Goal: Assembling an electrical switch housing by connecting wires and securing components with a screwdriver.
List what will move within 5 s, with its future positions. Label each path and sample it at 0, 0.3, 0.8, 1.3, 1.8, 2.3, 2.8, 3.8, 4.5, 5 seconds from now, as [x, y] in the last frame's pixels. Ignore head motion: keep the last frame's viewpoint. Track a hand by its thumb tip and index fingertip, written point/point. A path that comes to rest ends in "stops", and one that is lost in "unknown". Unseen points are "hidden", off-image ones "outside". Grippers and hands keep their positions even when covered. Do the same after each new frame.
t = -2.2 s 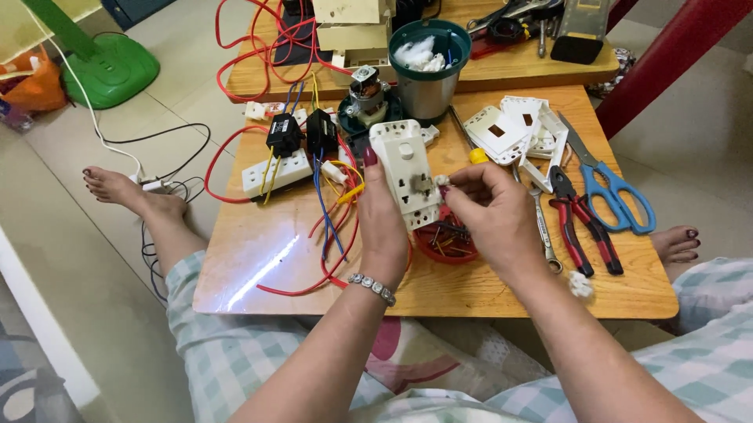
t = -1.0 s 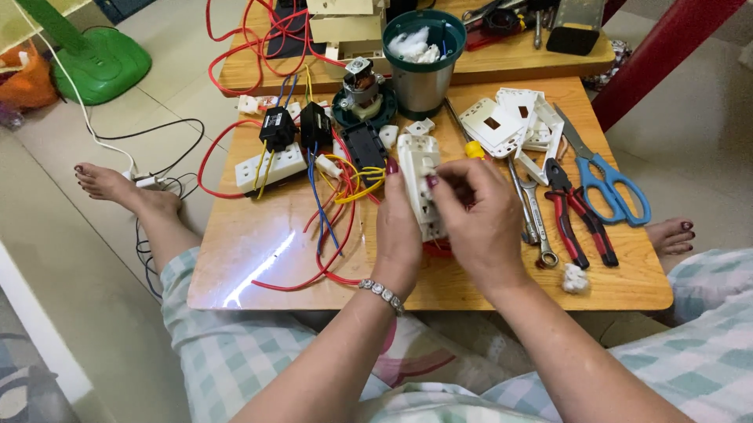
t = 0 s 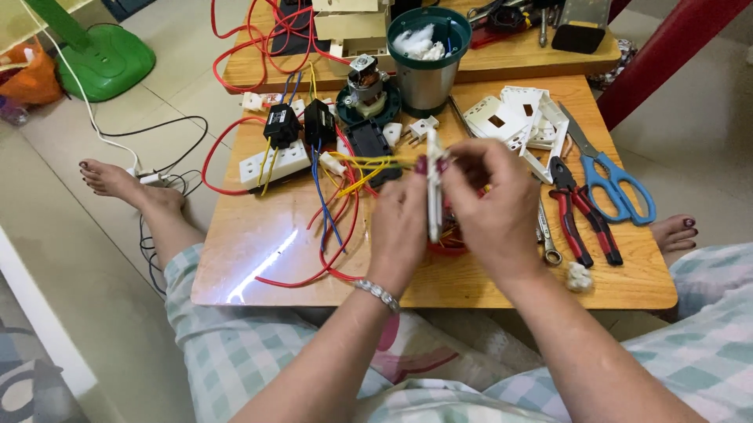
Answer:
white switch-socket plate with yellow wires: [433, 186] [419, 177] [424, 183] [405, 173] [401, 168] [396, 153] [394, 160] [389, 155] [394, 161] [395, 161]
small white cotton wad: [437, 161] [418, 177] [427, 181] [407, 211] [407, 221] [406, 194] [419, 201] [416, 198] [417, 203] [415, 206]
left hand: [425, 174]/[431, 211] [404, 164]/[417, 202] [409, 165]/[420, 204] [388, 157]/[399, 205] [377, 152]/[395, 195] [373, 138]/[409, 150] [373, 144]/[400, 137] [370, 143]/[389, 128] [377, 151]/[396, 135] [374, 152]/[397, 142]
right hand: [448, 163]/[447, 156] [427, 186]/[429, 177] [432, 181]/[437, 177] [415, 211]/[417, 200] [412, 221]/[411, 207] [412, 208]/[415, 190] [428, 199]/[426, 191] [427, 202]/[425, 194] [426, 206]/[425, 202] [426, 211]/[423, 205]

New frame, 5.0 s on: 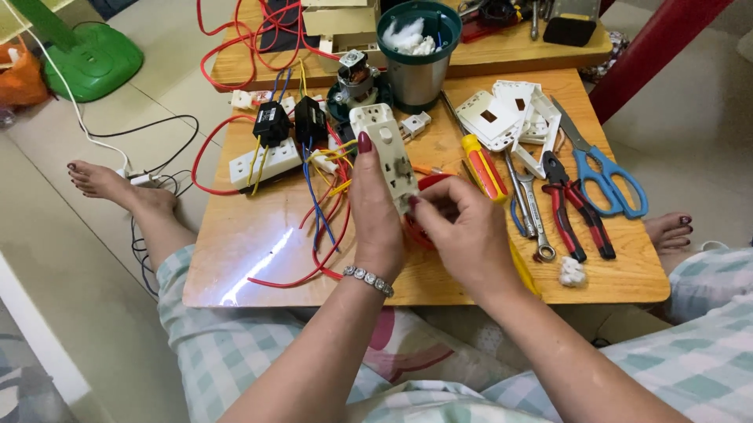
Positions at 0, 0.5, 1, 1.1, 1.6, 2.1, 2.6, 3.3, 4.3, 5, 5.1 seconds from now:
white switch-socket plate with yellow wires: [386, 157] [375, 155] [382, 157] [388, 156] [393, 160] [417, 174] [429, 184] stops
small white cotton wad: [407, 203] [443, 177] [423, 172] [429, 167] [425, 173] [447, 165] [461, 154] [453, 158] [444, 161] [456, 156] [446, 162]
left hand: [364, 149]/[388, 139] [342, 139]/[371, 124] [348, 144]/[376, 129] [351, 140]/[383, 125] [356, 142]/[394, 154] [387, 153]/[422, 172] [411, 162]/[423, 176] [424, 170]/[433, 184] [427, 168]/[437, 180] [421, 165]/[438, 172] [419, 168]/[434, 175]
right hand: [418, 208]/[415, 202] [455, 183]/[455, 176] [429, 175]/[429, 171] [435, 172]/[434, 167] [432, 176]/[438, 170] [450, 160]/[454, 156] [466, 153]/[476, 150] [465, 156]/[458, 149] [457, 162]/[449, 151] [468, 156]/[463, 147] [461, 163]/[453, 150]

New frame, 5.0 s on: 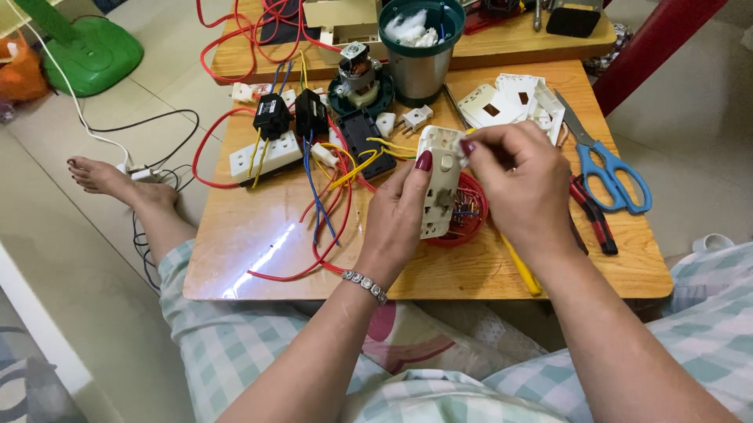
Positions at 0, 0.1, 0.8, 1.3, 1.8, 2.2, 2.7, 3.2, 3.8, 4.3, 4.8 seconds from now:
white switch-socket plate with yellow wires: [439, 182] [436, 182] [439, 184] [431, 182] [424, 178] [427, 181] [399, 151] [398, 143] [389, 158] [428, 179] [505, 183]
small white cotton wad: [461, 150] [451, 156] [453, 160] [459, 157] [447, 164] [452, 162] [427, 183] [476, 147] [466, 156] [459, 166] [508, 148]
left hand: [425, 159]/[442, 167] [423, 162]/[438, 170] [431, 167]/[438, 184] [419, 160]/[433, 165] [404, 161]/[427, 172] [405, 159]/[425, 169] [371, 141]/[394, 142] [361, 137]/[378, 127] [390, 135]/[365, 141] [444, 177]/[422, 161] [490, 206]/[508, 160]
right hand: [473, 150]/[468, 142] [466, 157]/[458, 144] [463, 156]/[456, 148] [473, 154]/[466, 149] [458, 164]/[455, 157] [460, 158]/[457, 154] [433, 184]/[431, 179] [491, 143]/[492, 135] [480, 158]/[477, 141] [472, 164]/[468, 152] [521, 153]/[523, 149]

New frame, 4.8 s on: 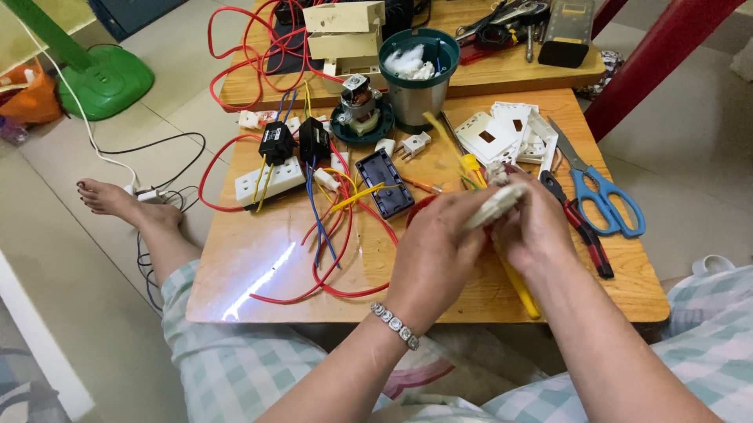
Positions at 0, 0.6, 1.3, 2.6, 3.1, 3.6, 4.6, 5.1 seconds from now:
white switch-socket plate with yellow wires: [494, 208] [442, 204] [406, 189] [430, 217] [434, 222] [443, 231] [427, 214] [425, 209]
small white cotton wad: [498, 174] [467, 183] [427, 195] [461, 177] [448, 186] [449, 189] [464, 180] [441, 185]
left hand: [479, 231]/[496, 188] [427, 216]/[462, 214] [379, 176]/[398, 182] [434, 201]/[427, 187] [441, 215]/[439, 194] [450, 223]/[444, 201] [436, 209]/[428, 185] [444, 213]/[432, 184]
right hand: [510, 179]/[512, 175] [465, 196]/[455, 192] [436, 197]/[423, 176] [467, 188]/[467, 178] [462, 191]/[457, 179] [464, 186]/[458, 178] [476, 191]/[467, 176] [451, 191]/[445, 177]

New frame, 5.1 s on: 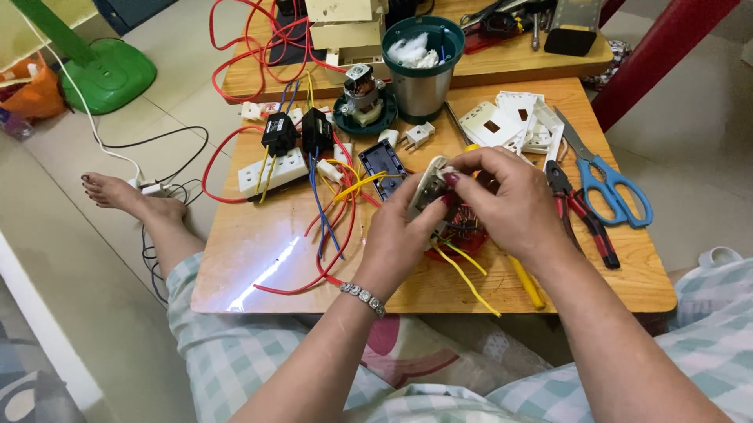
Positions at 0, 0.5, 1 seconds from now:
small white cotton wad: [446, 176] [454, 177] [469, 171]
left hand: [448, 205]/[436, 175] [447, 203]/[433, 167] [432, 185]/[417, 157]
right hand: [456, 182]/[450, 168] [464, 178]/[457, 169] [485, 172]/[477, 164]

